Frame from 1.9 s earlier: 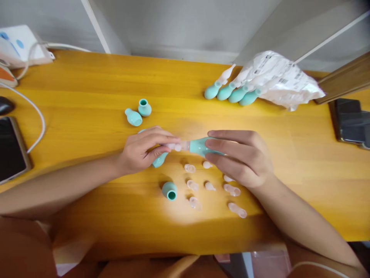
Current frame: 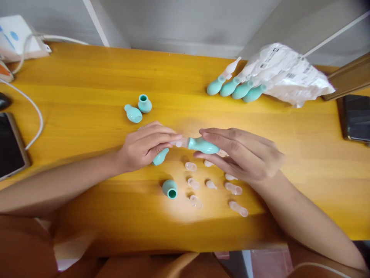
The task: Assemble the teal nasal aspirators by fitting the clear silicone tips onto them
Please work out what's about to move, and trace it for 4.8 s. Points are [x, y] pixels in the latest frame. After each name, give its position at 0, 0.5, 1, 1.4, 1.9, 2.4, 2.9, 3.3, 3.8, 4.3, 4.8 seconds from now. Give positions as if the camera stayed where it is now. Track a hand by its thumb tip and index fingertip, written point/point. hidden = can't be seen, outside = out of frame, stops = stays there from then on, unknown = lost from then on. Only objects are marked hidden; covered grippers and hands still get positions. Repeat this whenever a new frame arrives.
teal aspirator bulb: [203, 145] [204, 144] [206, 145] [206, 145] [203, 150] [200, 146] [199, 148] [195, 154] [197, 148] hidden [301, 90]
clear tip and connector assembly: [180, 143] [180, 143] [181, 143] [183, 145] [184, 148] [178, 143] [177, 145] [178, 150] [179, 147] hidden [347, 71]
left hand: [172, 146]/[184, 140] [171, 148]/[183, 141] [172, 148]/[184, 141] [172, 150]/[185, 143] [173, 152]/[187, 148] [176, 147]/[183, 143] [177, 148]/[183, 145] [177, 155]/[183, 151] [176, 156]/[180, 148] [166, 143]/[169, 136] [163, 142]/[168, 145]
right hand: [198, 156]/[199, 137] [196, 155]/[197, 138] [197, 156]/[197, 142] [196, 155]/[198, 145] [198, 151]/[200, 154] [190, 151]/[188, 144] [192, 157]/[185, 139] [191, 160]/[182, 146] [191, 152]/[187, 141] [262, 113]/[265, 101] [284, 89]/[293, 93]

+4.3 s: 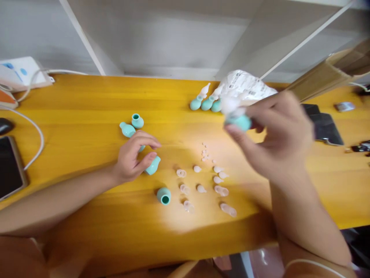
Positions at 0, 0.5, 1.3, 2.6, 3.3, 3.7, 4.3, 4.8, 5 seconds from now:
teal aspirator bulb: [239, 122] [255, 107] [238, 110] stops
clear tip and connector assembly: [231, 106] [279, 94] [249, 99] stops
teal aspirator bulb: [153, 165] [153, 165] [153, 165] [168, 156] [167, 159] [168, 156] [166, 154] stops
translucent pointed silicone tip: [197, 169] [197, 169] [197, 169] [197, 169] [197, 169] [197, 169] [194, 167] [168, 179] [167, 175]
left hand: [157, 154]/[159, 147] [154, 153]/[159, 156] [153, 154]/[160, 158] [166, 163]/[171, 162] [163, 160]/[172, 154] [165, 159]/[173, 151] [164, 163]/[172, 158] [171, 181]/[173, 175] [171, 179]/[173, 173]
right hand: [226, 126]/[225, 118] [250, 104]/[257, 107] [249, 117]/[254, 121] [218, 153]/[225, 158] [207, 161]/[214, 170] [211, 159]/[210, 162] [196, 163]/[197, 172] [170, 174]/[170, 174] [194, 151]/[191, 152]

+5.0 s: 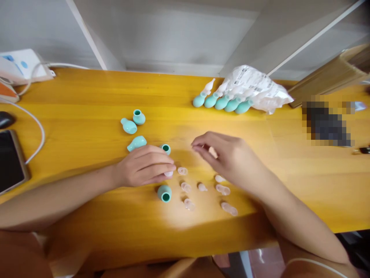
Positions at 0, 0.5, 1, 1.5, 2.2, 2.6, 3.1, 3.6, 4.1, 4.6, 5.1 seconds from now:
translucent pointed silicone tip: [169, 172] [169, 168] [169, 167] [170, 166] [171, 168] [169, 164] [168, 161] [168, 162] [168, 163] [168, 162] [170, 164]
tiny white valve: hidden hidden [203, 144] [185, 158] [174, 167] hidden hidden hidden hidden hidden hidden
left hand: [172, 176]/[175, 171] [169, 173]/[168, 171] [169, 170]/[168, 170] [171, 171]/[171, 169] [173, 173]/[174, 169] [172, 169]/[173, 162] [170, 167]/[170, 161] [171, 167]/[171, 161] [171, 168]/[171, 163] [171, 167]/[170, 162] [167, 170]/[170, 178]
right hand: [197, 149]/[194, 149] [206, 145]/[207, 144] [208, 143]/[205, 144] [189, 161]/[187, 161] [175, 173]/[174, 169] [176, 172]/[170, 163] [176, 170]/[169, 160] [177, 169]/[171, 162] [176, 170]/[170, 163] [181, 166]/[176, 162] [192, 164]/[189, 166]

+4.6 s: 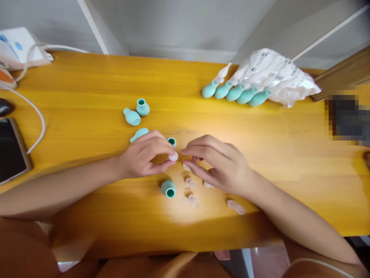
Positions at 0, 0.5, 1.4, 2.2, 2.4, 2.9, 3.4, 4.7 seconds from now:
translucent pointed silicone tip: [173, 156] [175, 159] [176, 164] stops
clear plastic connector tube: [187, 167] [187, 167] [184, 155] [177, 163] [177, 163] [177, 163] [176, 165] [175, 159]
small white valve cap: [218, 138] [218, 138] [218, 138] [218, 138] [218, 138] [206, 143] [183, 168] [182, 160]
left hand: [176, 162]/[176, 157] [171, 164]/[174, 173] [180, 167]/[177, 158] [177, 166]/[182, 162] [178, 165]/[181, 162] [178, 166]/[180, 162] [178, 167]/[177, 165] [177, 164]/[176, 157]
right hand: [187, 161]/[182, 157] [199, 159]/[196, 161] [191, 163]/[190, 159] unknown

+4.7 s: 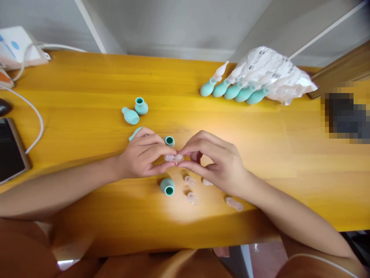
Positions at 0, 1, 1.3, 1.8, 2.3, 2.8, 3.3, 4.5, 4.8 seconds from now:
translucent pointed silicone tip: [175, 163] [175, 163] [175, 163] [175, 163] [175, 163] [175, 163] [175, 163] [189, 139] [189, 140]
clear plastic connector tube: [173, 158] [171, 151] [172, 152] [172, 152] [172, 151] [171, 153] [170, 150] [167, 148] [167, 147]
small white valve cap: [179, 157] hidden hidden hidden hidden hidden [173, 151] [166, 149] [164, 148]
left hand: [176, 162]/[175, 155] [175, 155]/[173, 147] [175, 156]/[174, 148] [174, 155]/[174, 149] [174, 154]/[173, 148] [175, 156]/[172, 150] [170, 154]/[171, 146] [166, 150]/[172, 145] [167, 150]/[172, 145]
right hand: [178, 166]/[180, 158] [183, 160]/[170, 152] [183, 160]/[169, 154] [180, 159]/[177, 144] [181, 159]/[180, 145] [184, 160]/[176, 152] [184, 160]/[182, 154] [190, 143]/[187, 137] [191, 141]/[193, 139]

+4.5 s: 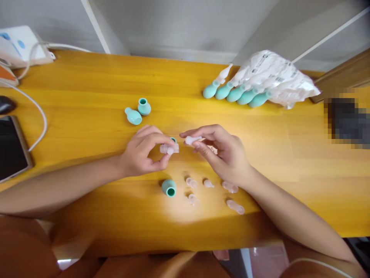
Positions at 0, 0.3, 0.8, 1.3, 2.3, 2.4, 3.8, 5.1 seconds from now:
teal aspirator bulb: [173, 141] [173, 141] [173, 141] [173, 141] [173, 141] [173, 141] [173, 141] [164, 146]
translucent pointed silicone tip: [191, 141] [191, 142] [186, 148] [184, 156] [186, 157] [187, 156] [207, 143] [195, 145]
clear plastic connector tube: [169, 149] [169, 148] [171, 150] [171, 154] [174, 158] [174, 158] [190, 143] [183, 148]
small white valve cap: [170, 151] [170, 150] [171, 151] [173, 154] [176, 160] [176, 160] hidden [186, 152]
left hand: [169, 151]/[174, 146] [170, 151]/[174, 147] [172, 153]/[174, 147] [174, 158]/[177, 151] [178, 161]/[178, 155] [178, 160]/[179, 155] [179, 157]/[180, 137] [168, 155]/[174, 141]
right hand: [193, 145]/[190, 138] [194, 143]/[196, 141] [191, 149]/[189, 146] [193, 159]/[182, 154] [188, 162]/[183, 157] [188, 161]/[183, 156] [205, 148]/[203, 143] [197, 151]/[201, 150]

